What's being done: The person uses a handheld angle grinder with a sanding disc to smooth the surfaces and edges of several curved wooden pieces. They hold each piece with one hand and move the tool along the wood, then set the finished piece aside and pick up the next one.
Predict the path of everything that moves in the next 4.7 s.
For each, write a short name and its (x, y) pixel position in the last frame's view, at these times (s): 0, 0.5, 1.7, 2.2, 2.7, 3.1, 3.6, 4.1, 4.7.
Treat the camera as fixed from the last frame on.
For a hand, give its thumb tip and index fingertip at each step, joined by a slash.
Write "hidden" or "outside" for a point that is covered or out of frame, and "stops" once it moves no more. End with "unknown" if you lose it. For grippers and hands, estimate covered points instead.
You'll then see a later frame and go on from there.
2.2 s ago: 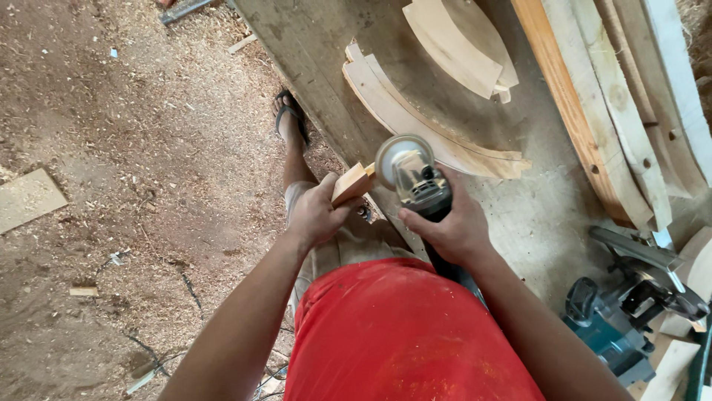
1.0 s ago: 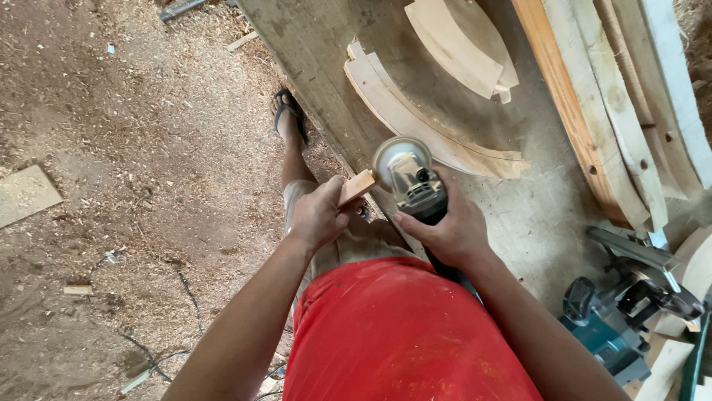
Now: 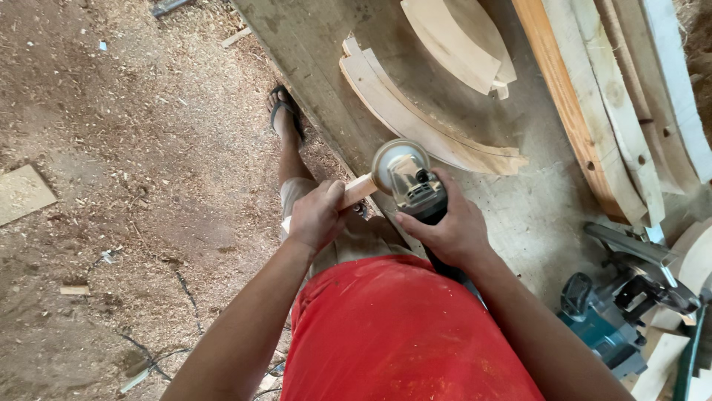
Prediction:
angle grinder with sanding disc: (422, 198) (422, 198) (421, 197) (450, 197) (431, 192) (423, 193) (415, 196) (425, 195) (442, 203)
short curved wooden piece with tenons: (346, 196) (342, 200) (322, 201) (344, 197) (334, 219) (341, 203) (347, 198) (350, 198) (341, 229)
left hand: (345, 205)/(343, 190) (347, 210)/(343, 195) (335, 210)/(343, 189) (348, 211)/(338, 199) (364, 218)/(337, 186) (349, 220)/(334, 188) (355, 217)/(339, 183) (355, 217)/(343, 182) (369, 214)/(350, 193)
right hand: (400, 220)/(437, 169) (400, 221)/(437, 170) (400, 222)/(434, 169) (429, 217)/(460, 173) (412, 216)/(444, 168) (404, 214)/(435, 165) (393, 218)/(427, 167) (405, 219)/(439, 171) (420, 222)/(456, 176)

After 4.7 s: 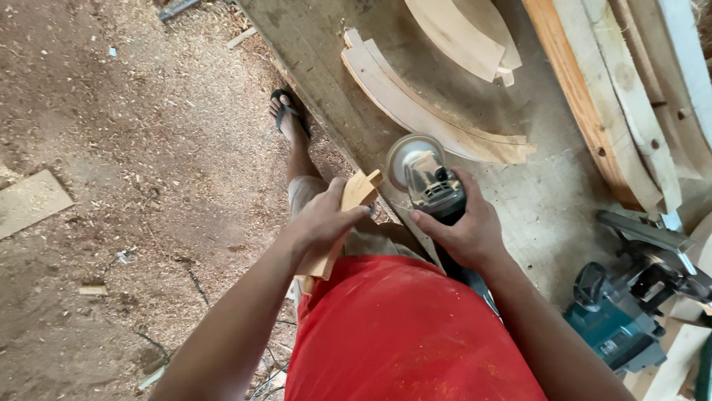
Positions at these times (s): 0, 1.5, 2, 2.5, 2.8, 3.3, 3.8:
angle grinder with sanding disc: (438, 197) (415, 197) (436, 200) (418, 198) (418, 198) (438, 197) (421, 200)
right hand: (417, 217)/(453, 169) (397, 220)/(428, 171) (416, 219)/(446, 177) (396, 221)/(429, 171) (397, 220)/(429, 171) (417, 215)/(442, 176) (399, 222)/(435, 173)

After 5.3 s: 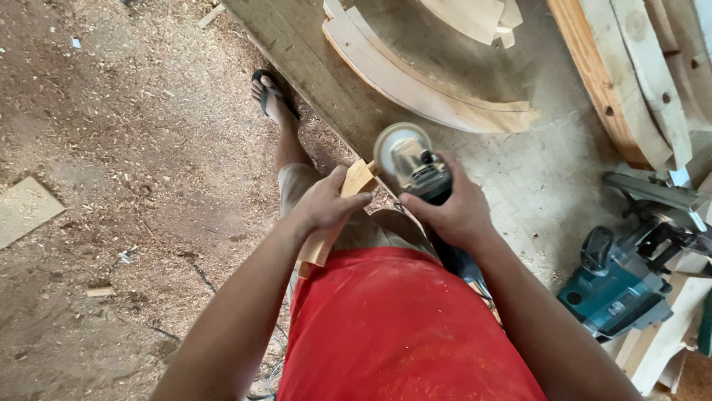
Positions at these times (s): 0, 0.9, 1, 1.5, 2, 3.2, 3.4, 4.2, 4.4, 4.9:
angle grinder with sanding disc: (426, 179) (445, 187) (441, 185) (412, 177) (410, 176) (419, 172) (412, 174) (421, 175) (412, 174) (425, 173)
short curved wooden piece with tenons: (336, 217) (349, 169) (346, 170) (315, 180) (314, 180) (312, 179) (310, 179) stops
left hand: (368, 199)/(351, 186) (359, 181)/(345, 170) (357, 175)/(344, 164) (353, 184)/(340, 166) (354, 184)/(341, 166) (351, 183)/(342, 165) (350, 183)/(342, 163) (355, 175)/(333, 162) (358, 178)/(334, 164) (359, 172)/(336, 161)
right hand: (406, 203)/(435, 157) (423, 207)/(455, 162) (419, 206)/(452, 155) (391, 200)/(426, 145) (389, 200)/(420, 145) (398, 195)/(429, 146) (390, 197)/(422, 144) (401, 199)/(434, 149) (389, 199)/(422, 146) (403, 194)/(436, 146)

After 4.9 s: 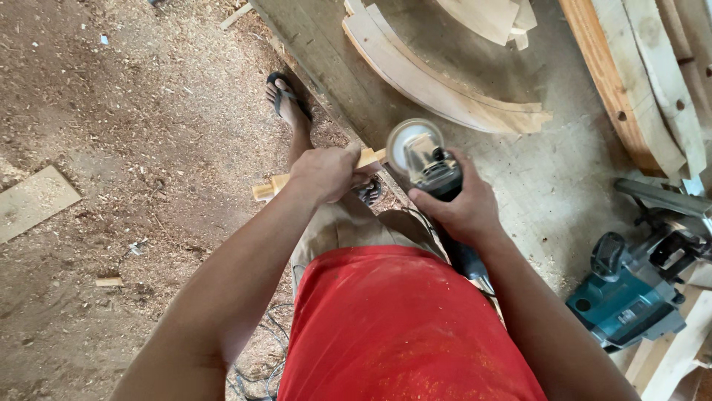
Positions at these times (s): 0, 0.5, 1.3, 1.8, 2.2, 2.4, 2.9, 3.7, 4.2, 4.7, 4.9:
angle grinder with sanding disc: (437, 177) (425, 179) (431, 182) (441, 181) (428, 180) (431, 179) (473, 190) (473, 186) (433, 175) stops
short curved wooden piece with tenons: (318, 176) (319, 183) (331, 195) (333, 195) (334, 199) (334, 199) (343, 198) (350, 176) (336, 177) stops
left hand: (372, 174)/(349, 162) (364, 172)/(349, 164) (356, 177)/(354, 168) (356, 179)/(355, 168) (358, 184)/(355, 161) (358, 186)/(355, 162) (369, 210)/(369, 179) (373, 192)/(364, 158) (369, 195)/(357, 166) stops
right hand: (415, 197)/(449, 151) (403, 201)/(439, 153) (408, 203)/(446, 155) (417, 199)/(452, 157) (405, 202)/(442, 155) (408, 199)/(444, 154) (451, 203)/(480, 167) (449, 200)/(480, 166) (409, 194)/(447, 150) (406, 199)/(442, 154) (409, 198)/(446, 157)

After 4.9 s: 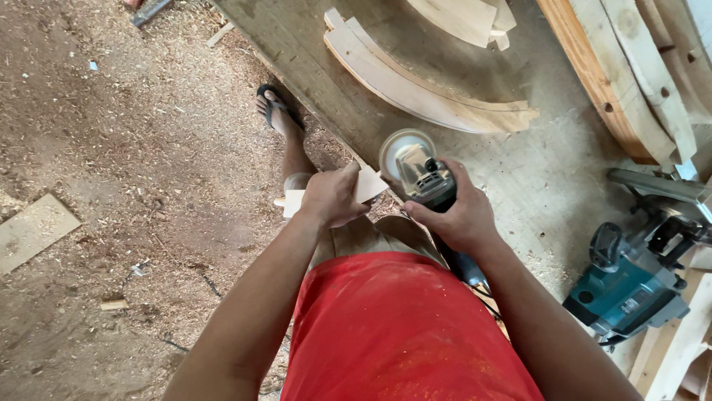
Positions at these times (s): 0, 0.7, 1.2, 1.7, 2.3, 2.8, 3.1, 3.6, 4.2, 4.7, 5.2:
angle grinder with sanding disc: (431, 187) (467, 189) (479, 195) (478, 198) (479, 198) (483, 199) (485, 200) (437, 194) (407, 193) (411, 190) (440, 186)
short curved wooden piece with tenons: (334, 194) (343, 182) (327, 166) (307, 161) (333, 173) (341, 204) (345, 199) (324, 196) (319, 200) (320, 199) (341, 196)
left hand: (367, 207)/(354, 179) (356, 205)/(356, 165) (335, 147)/(331, 143) (254, 141)/(281, 139) (298, 181)/(299, 171) (322, 226)/(305, 202) (376, 210)/(358, 184) (356, 212)/(337, 189) (356, 211)/(336, 189) (355, 211)/(338, 182) (362, 211)/(343, 175)
right hand: (409, 209)/(441, 162) (448, 204)/(475, 168) (458, 208)/(488, 176) (458, 210)/(489, 178) (460, 213)/(492, 179) (462, 213)/(491, 180) (464, 216)/(496, 181) (417, 215)/(446, 171) (387, 216)/(417, 166) (390, 212)/(420, 164) (421, 203)/(446, 164)

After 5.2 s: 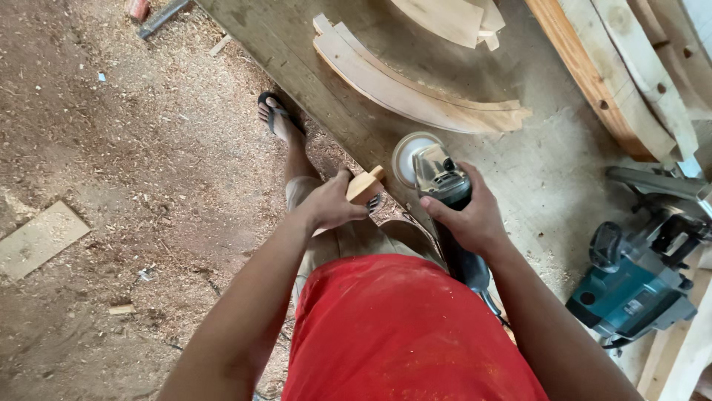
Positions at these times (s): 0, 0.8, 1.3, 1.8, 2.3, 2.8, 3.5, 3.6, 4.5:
angle grinder with sanding disc: (446, 187) (420, 187) (417, 187) (440, 187) (423, 188) (434, 190) (433, 187) (437, 188) (498, 205)
short curved wooden piece with tenons: (346, 197) (335, 204) (334, 205) (340, 199) (347, 188) (332, 193) (329, 192) (331, 193) (348, 194)
left hand: (367, 213)/(348, 176) (362, 198)/(355, 174) (360, 197)/(355, 169) (361, 198)/(356, 179) (363, 195)/(355, 179) (352, 199)/(349, 171) (337, 203)/(345, 166) (340, 205)/(347, 168) (366, 213)/(367, 194)
right hand: (426, 204)/(451, 165) (398, 206)/(431, 160) (396, 208)/(427, 162) (420, 201)/(446, 163) (403, 209)/(431, 164) (414, 207)/(444, 168) (411, 202)/(441, 162) (413, 202)/(442, 163) (478, 220)/(507, 182)

